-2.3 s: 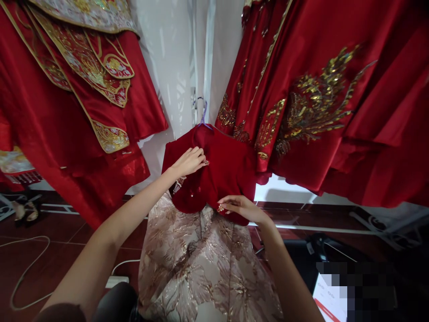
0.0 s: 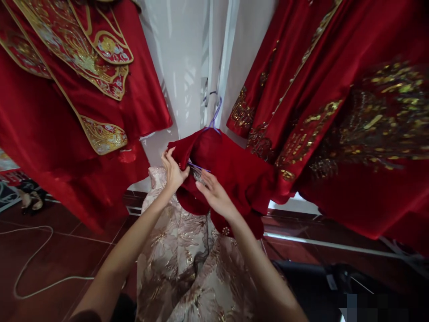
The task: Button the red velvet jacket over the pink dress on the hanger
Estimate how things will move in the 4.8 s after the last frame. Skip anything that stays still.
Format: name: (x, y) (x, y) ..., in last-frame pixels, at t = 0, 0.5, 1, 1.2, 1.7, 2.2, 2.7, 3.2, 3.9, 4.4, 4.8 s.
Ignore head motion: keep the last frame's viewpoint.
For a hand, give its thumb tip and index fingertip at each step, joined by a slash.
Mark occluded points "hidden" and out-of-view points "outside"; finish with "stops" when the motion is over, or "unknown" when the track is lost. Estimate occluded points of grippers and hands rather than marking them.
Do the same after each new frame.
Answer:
red velvet jacket: (221, 174) (223, 178) (225, 180) (228, 178) (240, 183) (197, 226) (163, 260) stops
pink floral brocade dress: (201, 267) (201, 267) (201, 267) (201, 267) (201, 267) (210, 252) (211, 249) (209, 248) (211, 256) (209, 257) (210, 260)
left hand: (187, 167)/(176, 149) (178, 164)/(173, 142) (166, 164)/(171, 153) (162, 160)/(167, 151) (161, 156)/(163, 156) unknown
right hand: (199, 184)/(201, 169) (213, 191)/(233, 174) (220, 190)/(237, 170) (231, 179)/(244, 165) (269, 154)/(275, 149) (285, 156)/(278, 164) (271, 152)/(267, 150) (276, 149)/(272, 149) (283, 195)/(277, 192) (297, 181)/(293, 178) (295, 166)/(290, 162)

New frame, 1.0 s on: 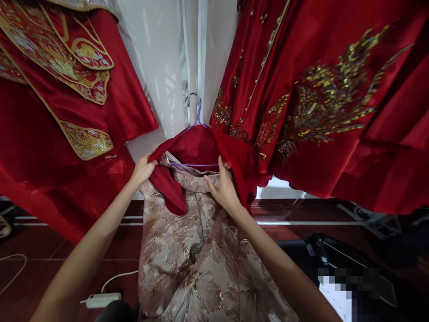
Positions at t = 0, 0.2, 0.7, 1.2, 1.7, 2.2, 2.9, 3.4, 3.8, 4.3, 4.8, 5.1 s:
red velvet jacket: (206, 154) (208, 151) (214, 147) (187, 186) (163, 221) stops
pink floral brocade dress: (204, 250) (204, 250) (204, 250) (207, 242) (207, 240) (205, 240) (208, 246) stops
left hand: (156, 161)/(159, 151) (151, 159)/(155, 150) (150, 153)/(152, 154) unknown
right hand: (208, 178)/(220, 158) (216, 168)/(226, 155) (245, 142)/(250, 139) (257, 142)/(253, 150) (246, 140)/(243, 140) (250, 138)/(248, 138) (258, 173)/(255, 173) (268, 162)/(266, 160) (264, 148)/(261, 147) (266, 149)/(262, 147) (235, 139)/(236, 139) (237, 137)/(240, 139)

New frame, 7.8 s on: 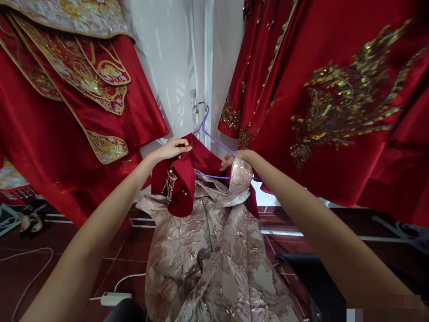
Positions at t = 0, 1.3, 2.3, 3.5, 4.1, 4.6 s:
red velvet jacket: (186, 170) (220, 172) (214, 176) (209, 178) stops
left hand: (192, 149)/(187, 153) (194, 158)/(191, 158) (211, 183)/(212, 180) (208, 189)/(212, 184) (217, 206)/(216, 205) (204, 200)/(204, 196)
right hand: (215, 162)/(219, 157) (218, 174)/(225, 169) (215, 174)/(213, 169) (217, 197)/(220, 181) (229, 203)/(226, 197) (211, 207)/(206, 197)

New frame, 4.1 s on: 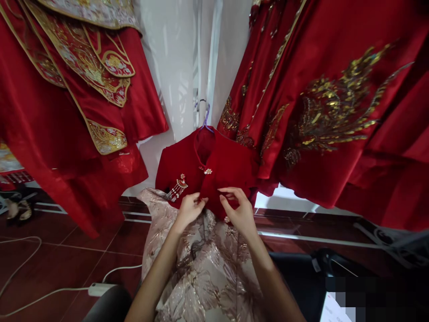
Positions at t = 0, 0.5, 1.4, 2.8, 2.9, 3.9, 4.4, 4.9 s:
left hand: (210, 200)/(210, 200) (199, 193)/(199, 190) (191, 192)/(184, 184) (186, 181)/(186, 178) (186, 181)/(186, 179) (187, 203)/(186, 198) (177, 204)/(180, 202) (179, 206)/(175, 201)
right hand: (222, 197)/(220, 192) (205, 201)/(201, 191) (200, 202)/(202, 195) (191, 178)/(190, 176) (191, 178)/(191, 176) (206, 206)/(206, 202) (190, 205)/(191, 203) (195, 202)/(194, 200)

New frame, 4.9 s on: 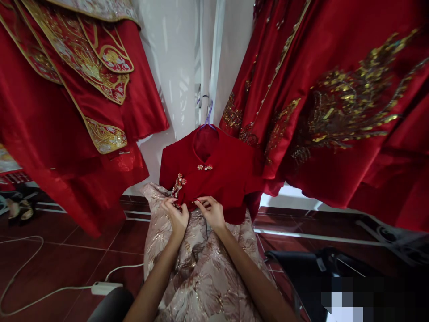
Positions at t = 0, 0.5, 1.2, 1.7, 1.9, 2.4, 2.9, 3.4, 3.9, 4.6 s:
left hand: (181, 206)/(177, 202) (185, 206)/(180, 204) (189, 211)/(188, 205) (178, 210)/(179, 206) (183, 210)/(185, 208) (193, 211)/(191, 207) (192, 211)/(192, 206) (192, 211)/(192, 208) (193, 212)/(196, 214) (185, 180)/(191, 180)
right hand: (198, 202)/(197, 201) (197, 206)/(195, 204) (194, 207)/(192, 202) (197, 205)/(202, 196) (207, 200)/(207, 198) (199, 210)/(198, 206) (201, 211)/(199, 206) (201, 211)/(198, 205) (200, 214)/(199, 206) (203, 215)/(205, 206)

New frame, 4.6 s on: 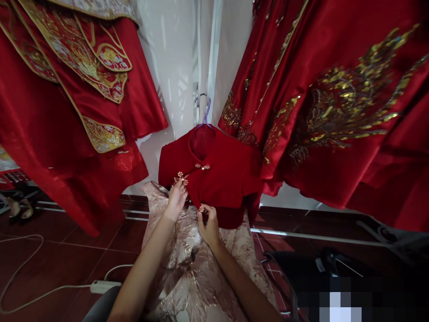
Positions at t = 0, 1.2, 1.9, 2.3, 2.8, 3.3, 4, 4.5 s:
red velvet jacket: (209, 175) (211, 174) (211, 173) (210, 169) (212, 151) (195, 154) (161, 214) (161, 214)
pink floral brocade dress: (202, 267) (202, 267) (202, 267) (202, 267) (202, 267) (198, 246) (204, 252) (208, 247)
left hand: (183, 179)/(188, 179) (206, 171)/(206, 169) (189, 156)/(188, 146) (181, 154)/(176, 139) (170, 149)/(170, 148) unknown
right hand: (201, 215)/(202, 206) (205, 217)/(207, 214) (197, 165)/(201, 157) (202, 158)/(222, 154) (233, 149)/(247, 150) (257, 133)/(266, 150) (253, 139)/(255, 145) (257, 144)/(252, 145)

